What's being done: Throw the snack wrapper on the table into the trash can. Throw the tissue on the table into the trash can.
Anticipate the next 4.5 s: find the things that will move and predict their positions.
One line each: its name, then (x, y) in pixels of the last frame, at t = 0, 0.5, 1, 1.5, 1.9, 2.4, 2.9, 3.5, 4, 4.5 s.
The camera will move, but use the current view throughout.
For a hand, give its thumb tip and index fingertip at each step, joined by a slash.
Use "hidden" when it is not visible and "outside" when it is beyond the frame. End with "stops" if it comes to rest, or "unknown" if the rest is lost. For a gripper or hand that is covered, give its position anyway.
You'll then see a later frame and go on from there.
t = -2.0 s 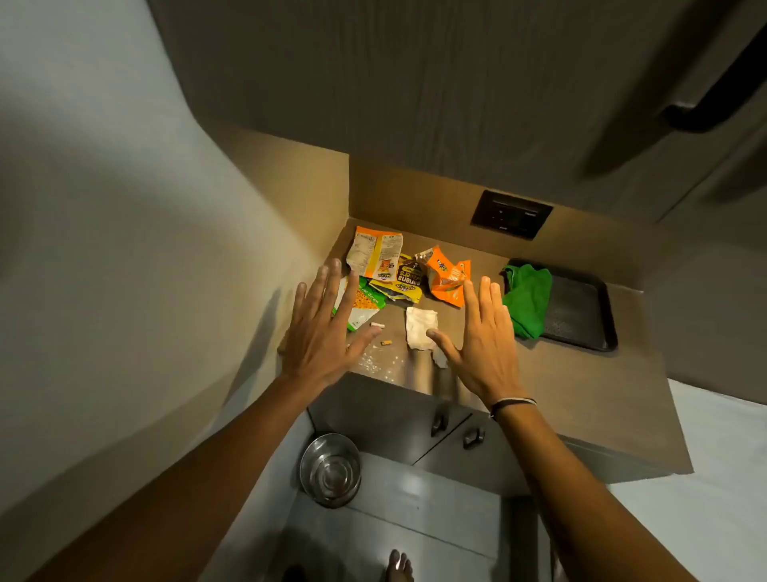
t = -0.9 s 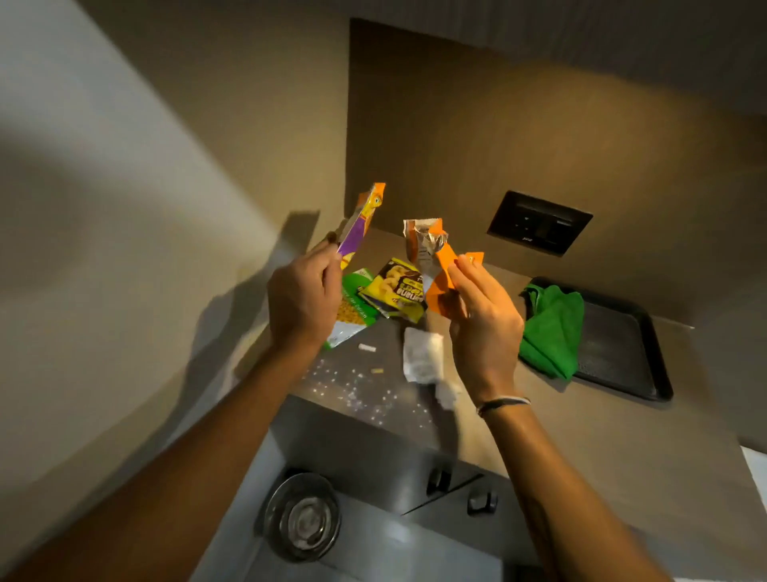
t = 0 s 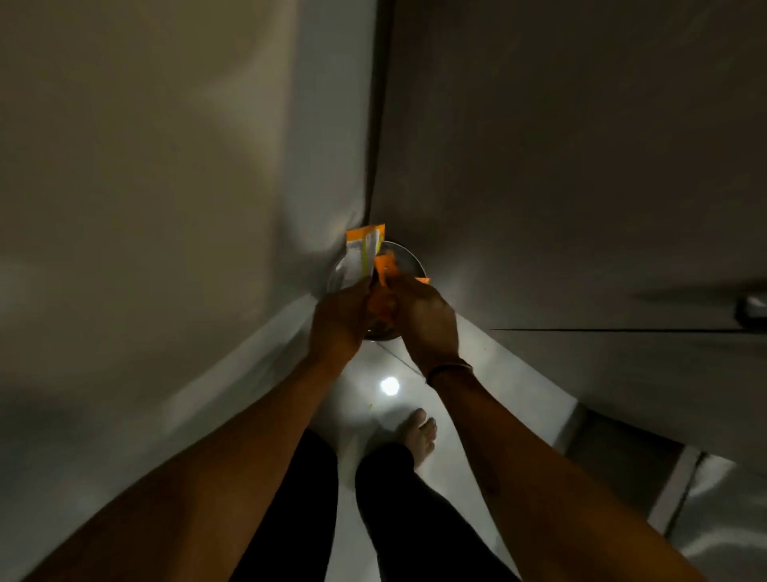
orange, white and purple snack wrapper: (362, 254) (388, 287) stops
green and white snack wrapper: hidden hidden hidden hidden outside hidden (355, 287) hidden hidden hidden
left hand: (369, 291)/(371, 288) (351, 339)/(361, 296) unknown
right hand: (382, 305)/(390, 271) (405, 320)/(407, 279) unknown

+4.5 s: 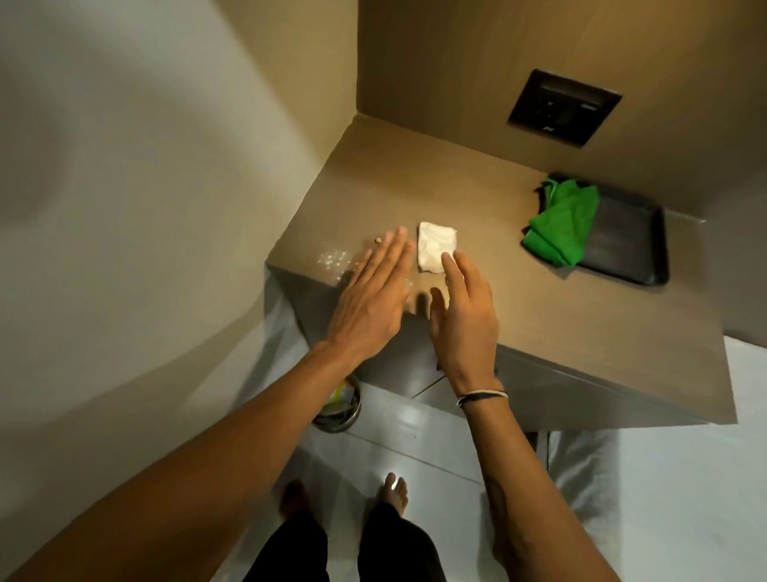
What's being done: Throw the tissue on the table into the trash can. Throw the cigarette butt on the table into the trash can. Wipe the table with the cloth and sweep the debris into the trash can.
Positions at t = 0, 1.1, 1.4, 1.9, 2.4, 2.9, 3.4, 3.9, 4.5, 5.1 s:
flat folded white tissue: (436, 246) (319, 392) stops
white cigarette butt: (379, 240) (379, 240) (379, 240) (379, 240) (388, 241) (301, 378) hidden hidden hidden hidden
left hand: (406, 286)/(413, 242) (322, 410)/(319, 390) (312, 421)/(306, 395) (373, 277)/(369, 238) (378, 250)/(382, 240) (292, 385)/(295, 378) (322, 408)/(318, 391) (336, 412)/(330, 380) (494, 272)/(488, 222) (513, 244)/(492, 208)
right hand: (443, 290)/(450, 261) (333, 399)/(334, 386) (341, 412)/(346, 386) (403, 296)/(408, 264) (388, 263)/(393, 262) (343, 405)/(335, 398) (339, 412)/(337, 389) (354, 403)/(358, 371) (544, 253)/(577, 218) (545, 207)/(565, 185)

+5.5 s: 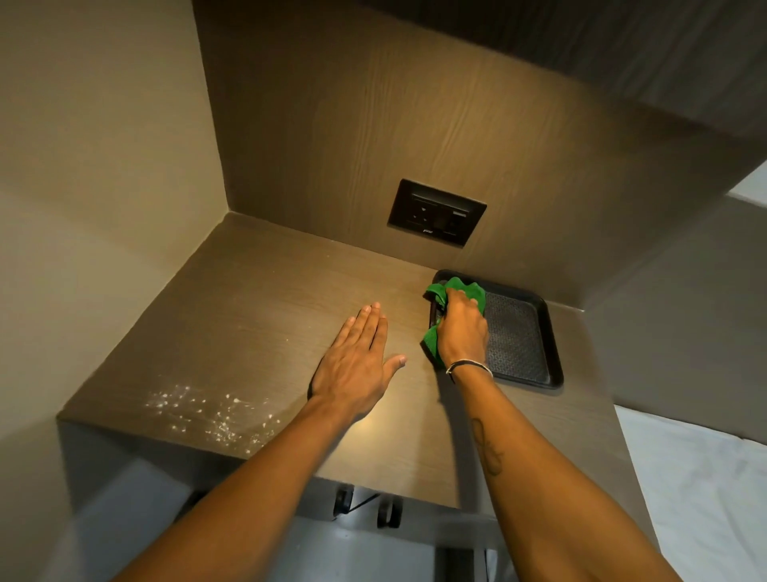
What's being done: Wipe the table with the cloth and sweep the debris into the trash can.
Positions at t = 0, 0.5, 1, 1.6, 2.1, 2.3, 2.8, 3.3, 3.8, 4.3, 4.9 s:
green cloth: (451, 312) (333, 382) (216, 575) (235, 551) outside outside (180, 543) (350, 402) (154, 385) (122, 540) (330, 358)
round metal mesh trash can: (213, 552) (213, 552) (213, 552) (214, 544) (189, 581) outside (127, 561) (151, 558) (132, 554) (104, 560) (109, 553)
left hand: (401, 356)/(378, 313) (287, 427)/(267, 371) outside (189, 565)/(171, 555) outside outside outside/(29, 575) outside outside/(18, 581) outside/(11, 573) outside/(9, 560)
right hand: (454, 315)/(451, 298) (322, 415)/(327, 369) outside/(204, 570) outside/(228, 551) outside/(209, 580) outside/(186, 578) (187, 578)/(175, 519) (335, 414)/(352, 380) (107, 416)/(145, 355) (87, 558)/outside (310, 350)/(330, 334)

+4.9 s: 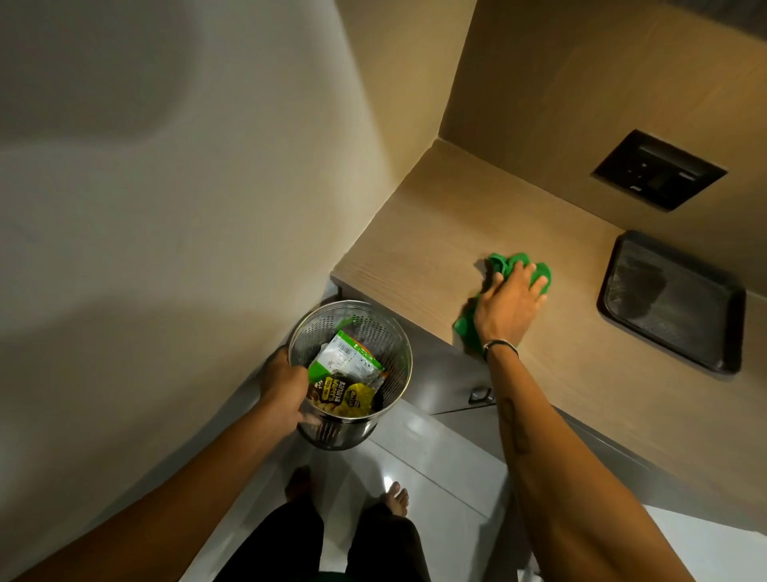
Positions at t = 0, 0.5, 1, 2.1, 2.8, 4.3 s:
green cloth: (506, 286) (365, 258) (397, 303) (340, 367) (367, 425) (434, 364)
round metal mesh trash can: (350, 366) (347, 366) (346, 367) (353, 375) (345, 422) (366, 421)
left hand: (295, 378)/(304, 349) (289, 383)/(301, 353) (294, 388)/(309, 357) (302, 374)/(313, 355) (322, 439)/(317, 421) (388, 374)/(376, 325)
right hand: (499, 275)/(515, 266) (359, 279)/(353, 243) (424, 334)/(425, 292) (351, 382)/(323, 354) (373, 447)/(369, 419) (445, 407)/(451, 351)

